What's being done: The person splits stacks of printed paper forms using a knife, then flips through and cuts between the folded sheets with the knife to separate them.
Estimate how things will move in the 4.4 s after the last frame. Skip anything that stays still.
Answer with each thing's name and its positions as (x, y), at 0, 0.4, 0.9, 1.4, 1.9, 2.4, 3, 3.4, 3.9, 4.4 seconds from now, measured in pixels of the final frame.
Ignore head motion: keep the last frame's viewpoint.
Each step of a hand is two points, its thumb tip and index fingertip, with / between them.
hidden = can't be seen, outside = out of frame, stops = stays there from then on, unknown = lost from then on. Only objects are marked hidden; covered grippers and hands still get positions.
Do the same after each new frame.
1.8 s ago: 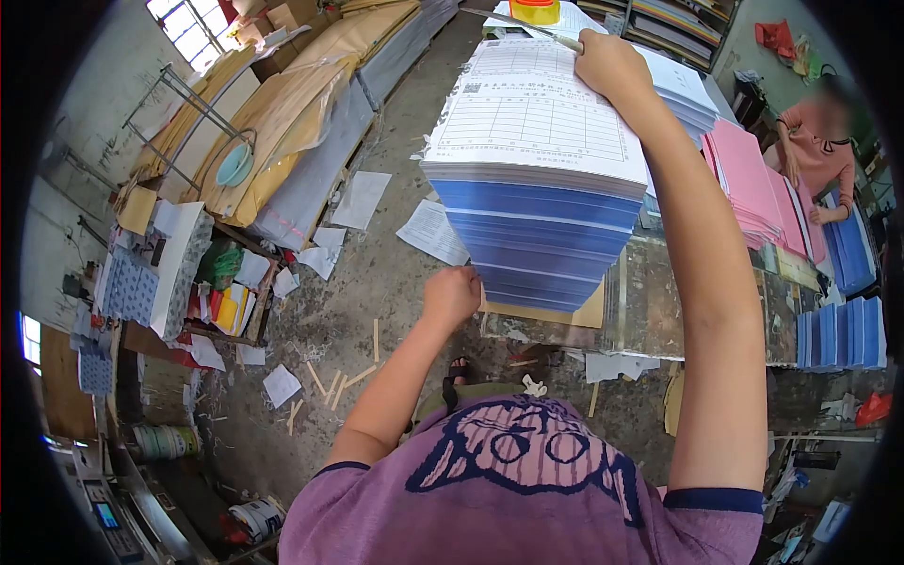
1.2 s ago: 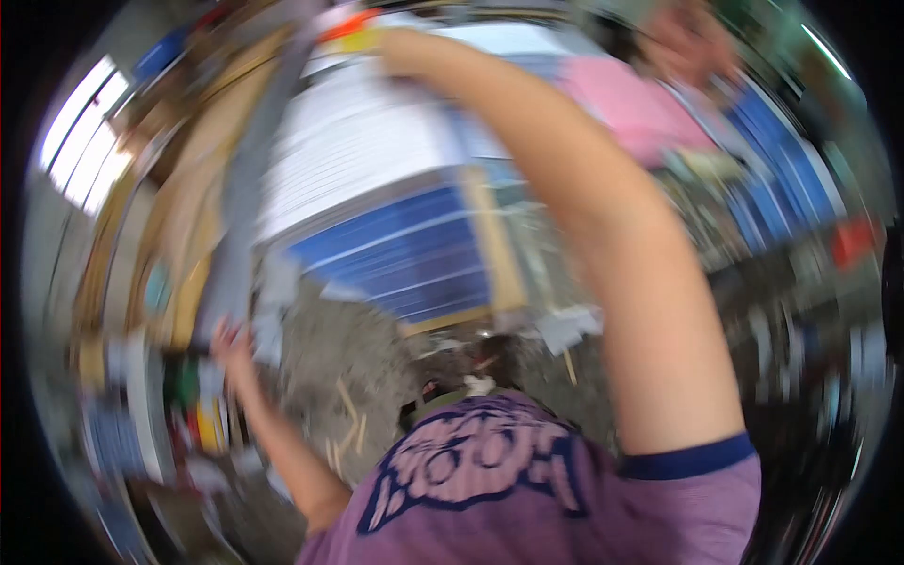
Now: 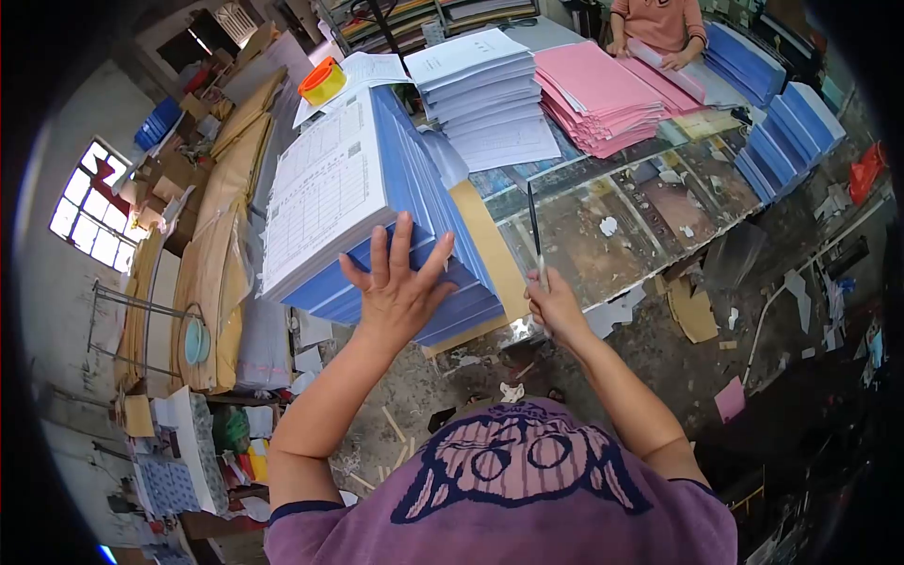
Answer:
long knife with a wrapped handle: (538, 254) (545, 297) (547, 318) (528, 336) (513, 336) (430, 358) (325, 368) (302, 355) (278, 284) (280, 260)
glued block of printed forms: (328, 195) (328, 195) (328, 195) (322, 193) (320, 202) (328, 219) (411, 180) (383, 201) (344, 210) (332, 221)
left hand: (442, 279)/(447, 241) (442, 268)/(454, 228) (445, 261)/(457, 221) (437, 251)/(443, 217) (429, 261)/(438, 229) (404, 282)/(411, 258) (264, 145)/(283, 143) (274, 164)/(287, 168) (267, 165)/(286, 169) (256, 164)/(282, 168)
right hand: (528, 286)/(526, 280) (548, 312)/(535, 310) (560, 337)/(538, 336) (546, 352)/(521, 355) (528, 349)/(503, 353) (421, 357)/(410, 362) (326, 375)/(321, 380) (300, 366)/(298, 372) (277, 291)/(277, 298) (278, 259)/(278, 263)

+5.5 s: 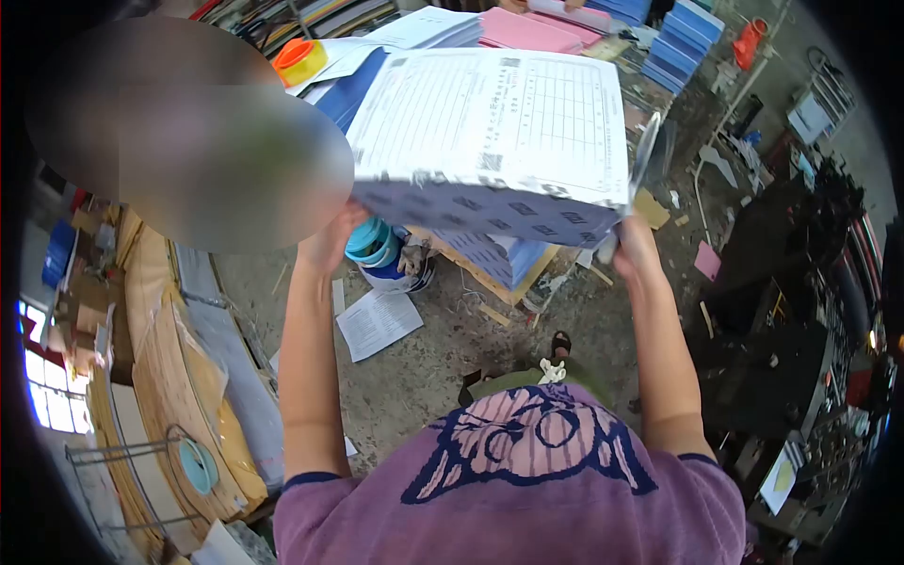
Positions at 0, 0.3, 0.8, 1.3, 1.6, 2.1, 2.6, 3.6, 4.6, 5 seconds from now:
long knife with a wrapped handle: (637, 172) (630, 128) (693, 101) (755, 120) (679, 107) (645, 110) (662, 74) (678, 76) (694, 92) (701, 95)
glued block of printed forms: (487, 134) (508, 135) (597, 144) (728, 173) (657, 152) (648, 159) (680, 110) (690, 90) (678, 105) (678, 102)
left hand: (312, 173)/(373, 171) (381, 134)/(405, 132) (420, 207)/(410, 198) (712, 175)/(688, 171) (638, 167)/(619, 161) (636, 179)/(628, 187) (698, 103)/(682, 92) (696, 83)/(696, 81) (694, 124)/(692, 123) (701, 146)/(700, 144)
right hand: (614, 190)/(597, 197) (636, 143)/(615, 159) (697, 125)/(682, 132) (753, 159)/(742, 156) (683, 132)/(676, 131) (657, 138)/(651, 140) (666, 78)/(659, 74) (684, 84)/(681, 81) (697, 94)/(694, 91) (702, 92)/(698, 90)

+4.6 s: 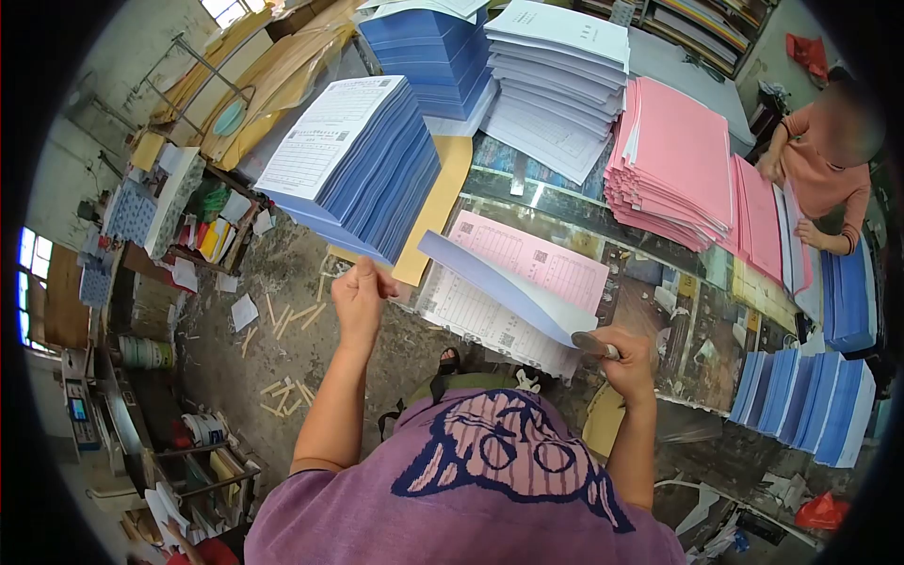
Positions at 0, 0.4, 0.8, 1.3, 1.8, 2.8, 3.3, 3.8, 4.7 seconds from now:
long knife with a wrapped handle: (593, 345) (587, 359) (589, 354) (612, 315) (618, 284) (634, 275) (590, 288) (585, 274) (622, 260)
left hand: (379, 269)/(389, 271) (344, 280)/(345, 277) (497, 313)/(503, 296) (503, 303)/(518, 284) (503, 310)/(518, 293) (498, 320)/(514, 297) (499, 321)/(514, 299) (500, 314)/(518, 292) (367, 296)/(373, 291)
right hand: (601, 359)/(587, 341) (606, 367)/(587, 347) (605, 365)/(589, 346) (604, 331)/(601, 314) (602, 294)/(603, 283) (623, 289)/(627, 279) (595, 318)/(600, 305) (588, 312)/(595, 301) (593, 304)/(603, 283)

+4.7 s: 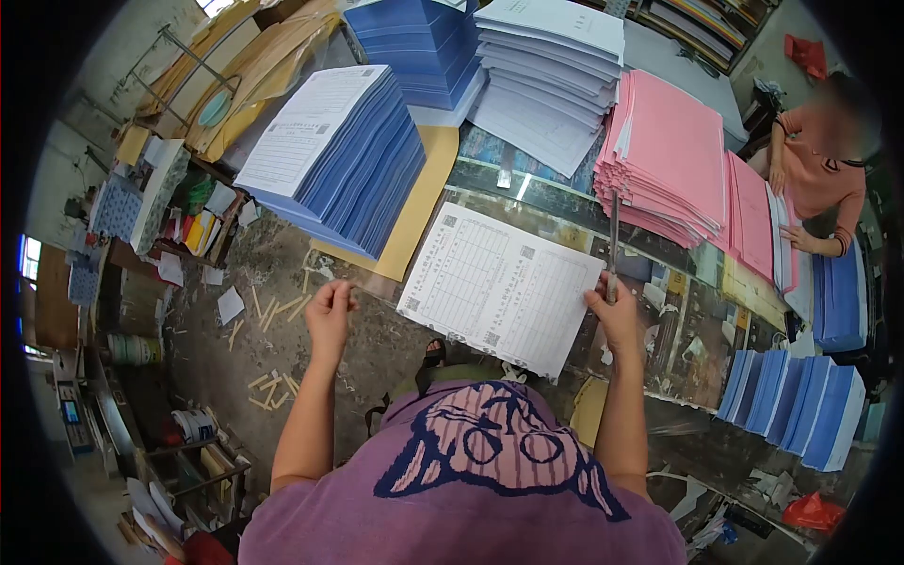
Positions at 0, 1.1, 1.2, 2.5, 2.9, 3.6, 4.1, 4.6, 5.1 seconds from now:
long knife with a wrapped handle: (613, 254) (619, 265) (605, 297) (604, 273) (571, 271) (576, 280) (571, 286) (570, 285) (610, 251)
left hand: (350, 290)/(356, 285) (431, 276)/(440, 240) (474, 271)/(495, 239) (486, 321)/(497, 304) (490, 335)/(495, 323) (491, 327)/(500, 310) (492, 329)/(503, 312) unknown
right hand: (582, 299)/(592, 277) (587, 308)/(592, 297) (582, 318)/(584, 305) (593, 291)/(598, 267) (589, 294)/(597, 265) (574, 322)/(579, 295) (578, 328)/(586, 302) (576, 324)/(585, 300) (585, 280)/(592, 270)

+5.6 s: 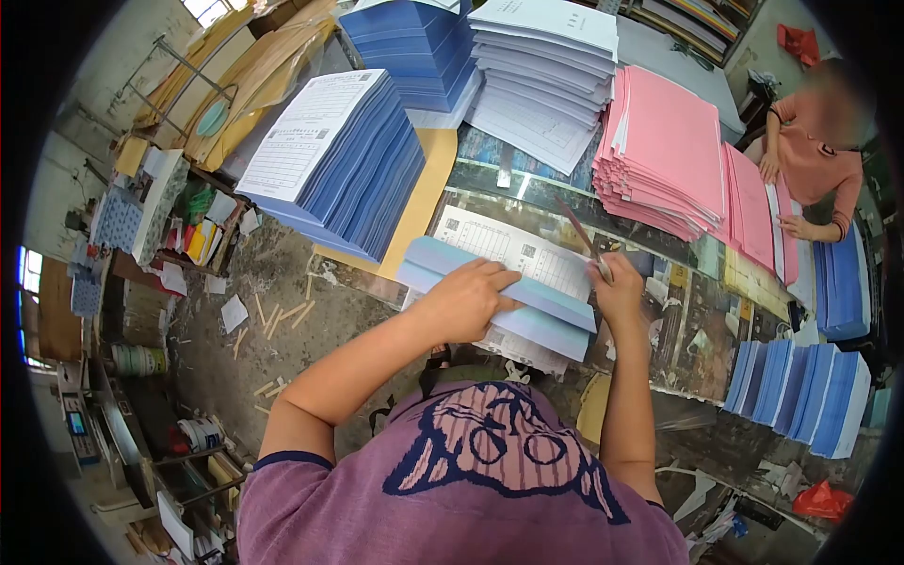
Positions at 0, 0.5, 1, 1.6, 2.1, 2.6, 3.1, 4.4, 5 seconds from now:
long knife with a wrapped handle: (588, 243) (566, 259) (601, 300) (580, 270) (578, 269) (566, 268) (560, 283) (653, 253) (574, 353)
left hand: (493, 315)/(514, 304) (466, 345)/(485, 330) (473, 351)/(493, 336) (476, 347)/(489, 336) (480, 337)/(488, 329) (473, 353)/(482, 341) (483, 340)/(484, 337) (502, 283)/(524, 275) (536, 248)/(543, 242)
right hand: (593, 276)/(597, 268) (589, 280)/(588, 261) (586, 312)/(581, 286) (588, 292)/(594, 268) (580, 307)/(584, 293) (586, 292)/(593, 267) (568, 327)/(570, 302) (645, 298)/(643, 282) (601, 370)/(585, 359)

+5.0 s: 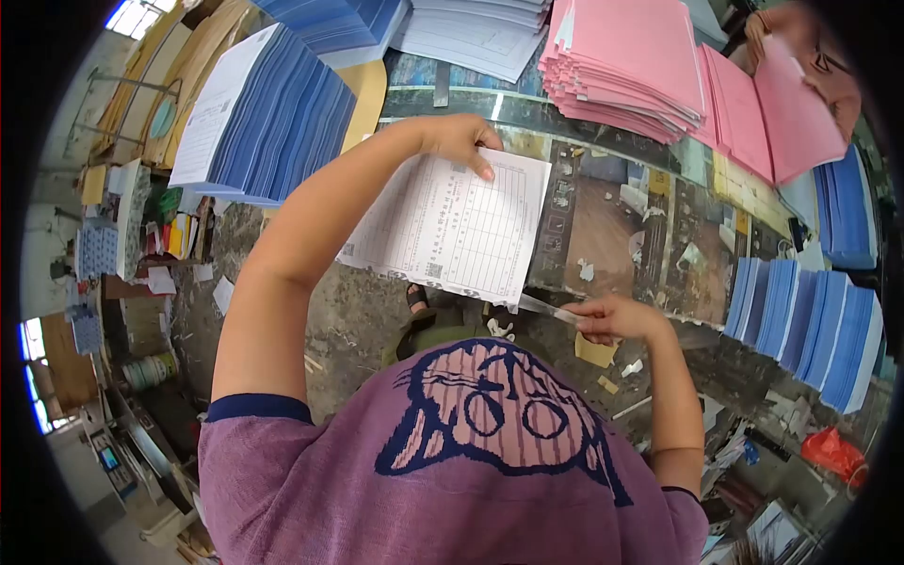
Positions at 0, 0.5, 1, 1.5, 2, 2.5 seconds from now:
long knife with a wrapped handle: (544, 308) (400, 288) (559, 232) (403, 289) (574, 233) (430, 288)
glued block of printed forms: (449, 223) (457, 207) (443, 202) (453, 207) (450, 205) (458, 208)
left hand: (477, 188)/(487, 178) (501, 172)/(506, 162) (481, 162)/(497, 153) (500, 168)/(518, 154) (500, 166)/(534, 120) (515, 160)/(546, 128)
right hand: (578, 326)/(558, 313) (422, 321)/(408, 301) (588, 285)/(583, 259) (430, 329)/(417, 306) (590, 299)/(581, 271) (452, 325)/(440, 303)

